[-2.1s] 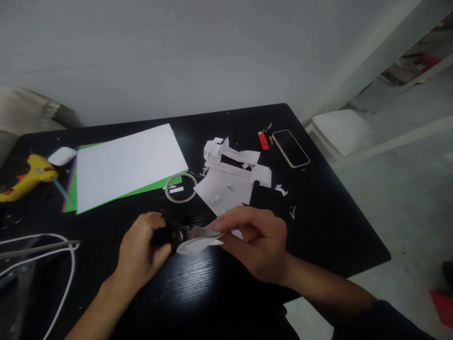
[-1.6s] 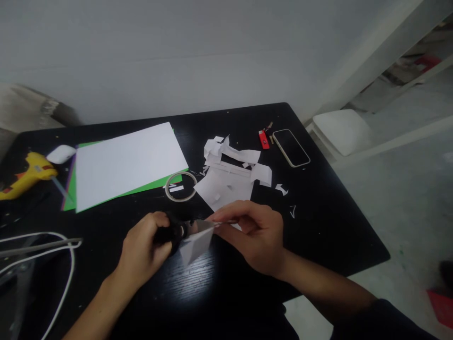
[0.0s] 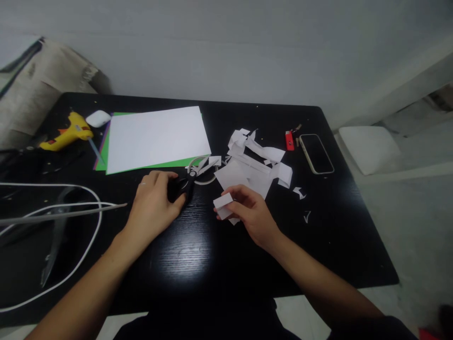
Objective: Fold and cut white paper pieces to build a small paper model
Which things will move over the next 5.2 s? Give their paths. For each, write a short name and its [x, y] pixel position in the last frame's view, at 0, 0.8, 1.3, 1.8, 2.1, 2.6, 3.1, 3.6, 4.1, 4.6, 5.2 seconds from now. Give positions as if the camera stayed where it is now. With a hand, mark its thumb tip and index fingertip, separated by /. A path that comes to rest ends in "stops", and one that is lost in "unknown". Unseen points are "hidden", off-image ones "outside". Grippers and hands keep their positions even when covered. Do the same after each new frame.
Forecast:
small folded white paper piece: [224, 205] [214, 213] [216, 217] [216, 218] [214, 218] [212, 219] [214, 220] [214, 217] [216, 214] [212, 204] [214, 207]
left hand: [184, 192]/[177, 177] [210, 206]/[208, 203] [211, 209]/[209, 207] [208, 208]/[212, 211] [204, 209]/[213, 211] [211, 207]/[210, 209] [211, 209]/[212, 213] [211, 206]/[212, 206] [208, 209]/[215, 208] [207, 206]/[208, 202] [210, 205]/[208, 203]
right hand: [222, 202]/[223, 197] [212, 211]/[216, 212] [213, 210]/[217, 208] [219, 210]/[217, 208] [219, 208]/[217, 205] [214, 211]/[217, 205] [213, 209]/[214, 211] [215, 211]/[215, 206] [219, 206]/[216, 203] [216, 208]/[216, 202] [213, 221]/[215, 201]

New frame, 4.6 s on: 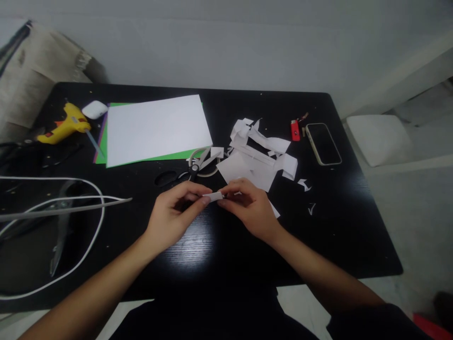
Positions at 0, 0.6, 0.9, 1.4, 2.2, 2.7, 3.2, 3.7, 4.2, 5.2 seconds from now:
left hand: [209, 198]/[210, 194] [212, 198]/[210, 195] [215, 206]/[213, 198] [215, 203]/[213, 197] [211, 200]/[214, 194] [213, 200]/[214, 189] [210, 196]/[208, 193] [208, 199]/[204, 191] [209, 199]/[205, 193] [215, 209]/[216, 200]
right hand: [218, 201]/[218, 194] [215, 213]/[218, 193] [219, 201]/[223, 193] [218, 202]/[222, 190] [219, 202]/[224, 191] [220, 201]/[227, 194] [222, 198]/[227, 192] [224, 198]/[228, 191] [222, 200]/[228, 192] [218, 204]/[231, 181]

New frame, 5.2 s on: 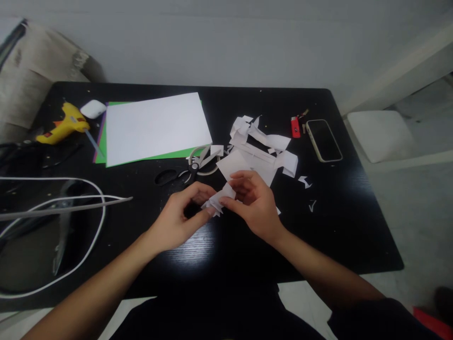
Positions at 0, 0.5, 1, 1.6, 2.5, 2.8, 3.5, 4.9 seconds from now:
black-handled scissors: [190, 168] [190, 168] [190, 168] [191, 170] [210, 193] stops
small folded white paper piece: [219, 200] [216, 198] [218, 194] [229, 193] [260, 160] [249, 164] [243, 171] [241, 172]
left hand: [216, 207]/[217, 198] [213, 197]/[214, 203] [206, 191]/[209, 193] [188, 184]/[176, 172] [210, 214]/[194, 203] [206, 209]/[194, 204] [208, 208]/[197, 202] [203, 208]/[192, 206]
right hand: [218, 202]/[231, 179] [223, 195]/[232, 175] [222, 194]/[222, 191] [225, 191]/[232, 185] [262, 161]/[268, 156] [253, 169]/[260, 163] [245, 177]/[252, 170] [242, 178]/[250, 171]

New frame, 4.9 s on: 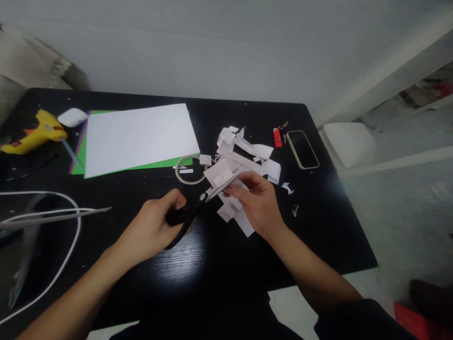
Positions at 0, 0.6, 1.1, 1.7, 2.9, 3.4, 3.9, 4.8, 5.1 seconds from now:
black-handled scissors: [197, 203] [197, 203] [180, 181] [181, 184] stops
small folded white paper piece: [226, 181] [225, 183] [228, 185] [218, 195] [202, 218] stops
left hand: [190, 219]/[179, 217] [189, 218]/[178, 217] [183, 195]/[167, 197] [172, 194]/[168, 187] [199, 210]/[200, 210] [193, 210]/[202, 211] [200, 208]/[199, 209] [196, 210]/[195, 212] [196, 208]/[195, 210]
right hand: [227, 188]/[235, 180] [228, 187]/[234, 180] [224, 186]/[230, 175] [217, 195]/[222, 189] [202, 213]/[206, 209] [204, 211]/[205, 208] [203, 212]/[205, 210] [205, 211]/[205, 212] [206, 209]/[206, 211]

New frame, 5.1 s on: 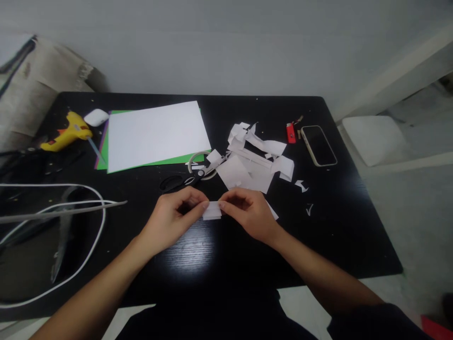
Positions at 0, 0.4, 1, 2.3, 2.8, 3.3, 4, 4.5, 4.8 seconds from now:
small folded white paper piece: [212, 210] [210, 206] [213, 206] [217, 204] [215, 204] [216, 197] stops
left hand: [208, 203]/[206, 204] [206, 199]/[204, 202] [210, 204]/[210, 203] [213, 204]/[213, 204] [212, 201]/[212, 205] [212, 207]/[216, 194] [214, 208]/[216, 205] [212, 208]/[215, 204] [208, 206]/[212, 188]
right hand: [218, 204]/[217, 206] [209, 227]/[211, 207] [214, 207]/[213, 204] [214, 207]/[217, 199] [212, 213]/[213, 198] [216, 205]/[224, 188] [213, 210]/[219, 203] [213, 207]/[215, 197] [213, 206]/[215, 196]

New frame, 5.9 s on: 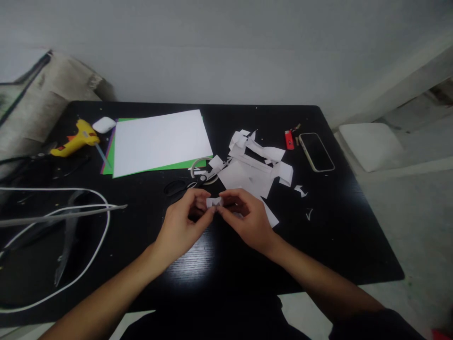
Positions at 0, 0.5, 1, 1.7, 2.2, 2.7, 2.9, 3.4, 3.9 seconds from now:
left hand: [215, 207]/[209, 198] [211, 205]/[200, 202] [208, 206]/[205, 211] [210, 205]/[208, 210] [210, 205]/[206, 207] [211, 204]/[209, 204] [213, 205]/[207, 202] [212, 202]/[208, 204] [213, 204]/[212, 200]
right hand: [217, 209]/[219, 197] [222, 206]/[231, 204] [226, 205]/[220, 206] [226, 209]/[213, 211] [220, 207]/[220, 200] [219, 207]/[219, 203] [219, 208]/[221, 206] [245, 188]/[245, 179] [247, 210]/[243, 195]

